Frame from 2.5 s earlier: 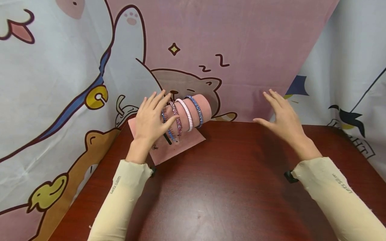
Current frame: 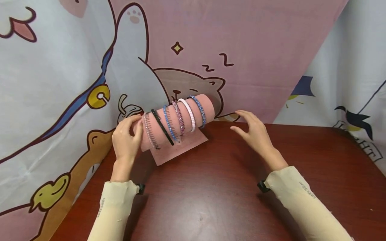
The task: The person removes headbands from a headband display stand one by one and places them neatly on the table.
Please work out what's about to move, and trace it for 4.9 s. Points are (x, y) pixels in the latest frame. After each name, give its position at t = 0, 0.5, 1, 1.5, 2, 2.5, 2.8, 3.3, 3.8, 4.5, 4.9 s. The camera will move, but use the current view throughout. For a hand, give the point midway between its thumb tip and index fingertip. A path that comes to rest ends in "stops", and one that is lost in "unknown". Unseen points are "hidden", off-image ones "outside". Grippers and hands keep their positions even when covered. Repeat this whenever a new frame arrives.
dark blue glitter headband: (201, 109) (201, 109) (201, 109) (201, 109) (201, 109) (201, 109) (201, 109) (204, 108) (209, 104) (210, 103) (212, 102)
right hand: (238, 120) (231, 121) (225, 123) (217, 125) (210, 125) (209, 124) (208, 124) (211, 123) (216, 120) (221, 118) (222, 117)

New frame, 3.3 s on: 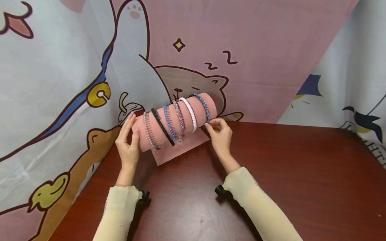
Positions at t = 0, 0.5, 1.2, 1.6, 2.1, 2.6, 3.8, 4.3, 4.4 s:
dark blue glitter headband: (206, 107) (211, 103) (212, 102) (214, 102) (218, 105) (229, 116) (231, 131) stops
right hand: (213, 123) (218, 120) (223, 118) (224, 117) (229, 117) (243, 123) (250, 131) stops

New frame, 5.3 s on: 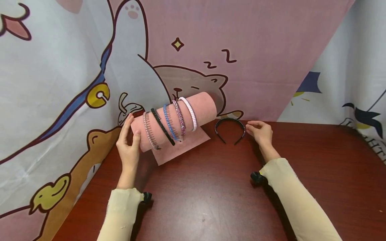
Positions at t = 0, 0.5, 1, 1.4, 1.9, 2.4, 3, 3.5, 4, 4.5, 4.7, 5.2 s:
pale pink headband: (192, 112) (192, 112) (192, 112) (192, 112) (192, 112) (192, 112) (192, 112) (191, 112) (198, 108) (204, 106) (205, 106) (212, 104)
right hand: (252, 124) (249, 121) (241, 122) (233, 125) (223, 127) (212, 129) (203, 130) (200, 128) (209, 124) (217, 118) (220, 114) (229, 110)

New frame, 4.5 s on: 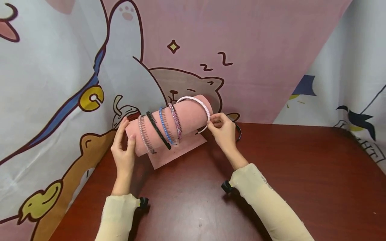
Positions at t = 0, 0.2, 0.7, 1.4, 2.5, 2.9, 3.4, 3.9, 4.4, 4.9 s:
pale pink headband: (200, 109) (202, 109) (209, 107) (224, 111) (245, 120) (251, 124) (257, 130) (258, 133) stops
right hand: (214, 120) (216, 117) (225, 112) (244, 113) (267, 118) (274, 122) (279, 128) (280, 131) (278, 133) (277, 133)

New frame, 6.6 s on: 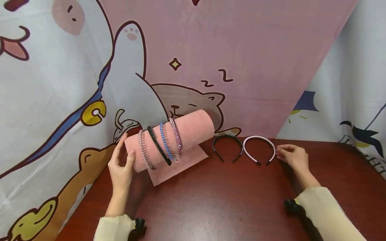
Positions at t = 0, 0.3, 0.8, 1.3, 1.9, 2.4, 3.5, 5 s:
purple-pink glitter headband: (177, 133) (177, 133) (177, 133) (177, 133) (177, 133) (177, 133) (177, 132) (193, 125)
right hand: (283, 148) (281, 149) (272, 150) (254, 150) (227, 150) (211, 150) (183, 150) (207, 147)

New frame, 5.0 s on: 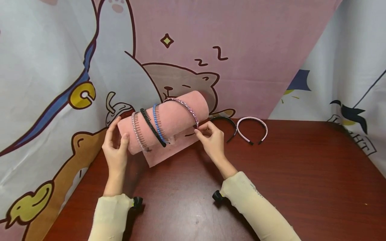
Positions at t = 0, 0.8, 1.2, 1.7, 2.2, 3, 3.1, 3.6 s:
purple-pink glitter headband: (188, 108) (200, 104) (205, 104) (212, 102) (223, 104) (248, 109) (250, 110) (255, 112)
right hand: (202, 130) (213, 124) (218, 122) (225, 119) (234, 117) (265, 121) (266, 122) (274, 122)

